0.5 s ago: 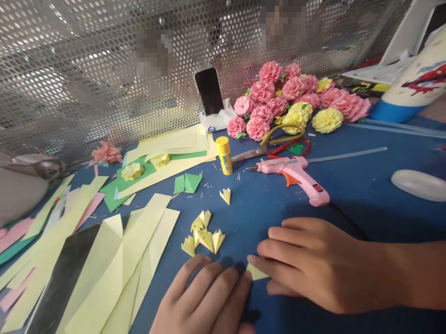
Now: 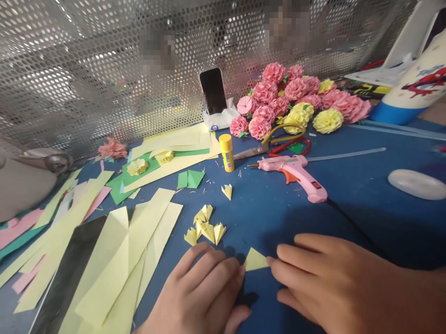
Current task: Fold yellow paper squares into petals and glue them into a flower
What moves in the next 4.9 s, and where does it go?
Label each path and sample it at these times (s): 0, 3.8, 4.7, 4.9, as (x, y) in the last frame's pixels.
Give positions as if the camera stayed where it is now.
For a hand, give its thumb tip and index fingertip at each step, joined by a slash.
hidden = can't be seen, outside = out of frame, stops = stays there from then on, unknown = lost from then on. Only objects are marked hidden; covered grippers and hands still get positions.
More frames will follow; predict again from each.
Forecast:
small folded yellow paper: (255, 261) (266, 270) (254, 257) (255, 257)
left hand: (248, 306)/(246, 276) (249, 306)/(257, 274) stops

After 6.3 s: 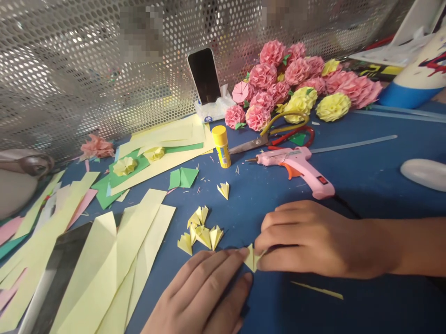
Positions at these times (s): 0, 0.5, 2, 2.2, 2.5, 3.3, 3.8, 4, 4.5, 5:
small folded yellow paper: (252, 259) (253, 262) (258, 298) (258, 304) (262, 316) (264, 321) (258, 314) (258, 314) (256, 307) (255, 295)
left hand: (239, 309)/(249, 279) (240, 309)/(255, 281) (254, 285)/(248, 267) (255, 284)/(246, 271) (248, 305)/(254, 299) outside/(270, 333) outside/(270, 331) outside/(266, 329) outside/(269, 322) outside/(266, 313)
right hand: (274, 256)/(260, 265) (264, 253)/(258, 252) (286, 331)/(266, 324) (290, 333)/(270, 331) outside outside/(268, 312) (251, 327)/(253, 293) (248, 321)/(254, 292) (244, 312)/(250, 292) (248, 273)/(247, 281)

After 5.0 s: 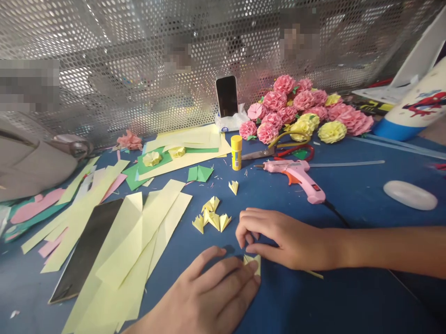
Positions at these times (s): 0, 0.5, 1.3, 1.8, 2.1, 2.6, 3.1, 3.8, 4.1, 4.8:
small folded yellow paper: (253, 264) (252, 265) (243, 254) (245, 264) (247, 264) (245, 267) (249, 262) (249, 262) (249, 261) (246, 254)
left hand: (242, 312)/(260, 280) (251, 289)/(258, 278) unknown
right hand: (249, 249)/(248, 253) (251, 247)/(249, 256) (254, 253)/(261, 261) (258, 282)/(264, 273) (255, 255)/(257, 263) (241, 274)/(250, 257) (242, 245)/(251, 253) (256, 255)/(256, 262) (266, 258)/(263, 269) (260, 254)/(259, 264)

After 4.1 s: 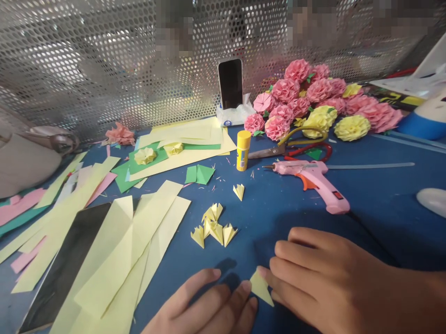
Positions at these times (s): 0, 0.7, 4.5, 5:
small folded yellow paper: (261, 288) (258, 280) (252, 265) (252, 268)
left hand: (233, 319)/(254, 303) outside/(255, 305) unknown
right hand: (283, 288)/(279, 298) (278, 286)/(274, 293) (262, 268)/(266, 280) (275, 279)/(276, 288)

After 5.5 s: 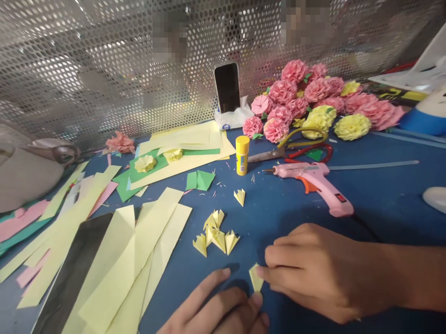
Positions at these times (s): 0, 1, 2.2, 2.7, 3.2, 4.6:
small folded yellow paper: (256, 277) (263, 288) (262, 287) (262, 285) (258, 283) (255, 283)
right hand: (279, 278)/(273, 285) (267, 285)/(258, 281) (261, 282)/(263, 277) (256, 277)/(264, 277) (275, 281)/(291, 291) (263, 290)/(269, 292)

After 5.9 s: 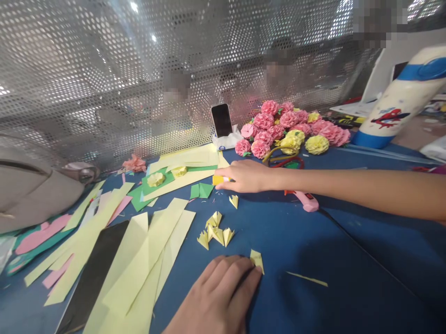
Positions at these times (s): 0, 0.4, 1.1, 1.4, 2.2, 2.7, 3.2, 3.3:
yellow glue stick: (226, 179) (239, 175) (251, 192) (265, 217) (263, 243) (259, 246) stops
yellow glue stick cap: (217, 179) (232, 175) (235, 187) stops
left hand: (245, 292)/(261, 270) (253, 297)/(262, 271) (259, 300)/(265, 271) (258, 304)/(270, 278) (252, 307)/(269, 284) (253, 310)/(268, 287) (252, 315)/(268, 287) (252, 318)/(267, 287)
right hand: (219, 186)/(220, 182) (237, 177)/(239, 176) (257, 198)/(242, 190) (258, 235)/(257, 224) (260, 264)/(258, 255) (259, 263)/(255, 255) stops

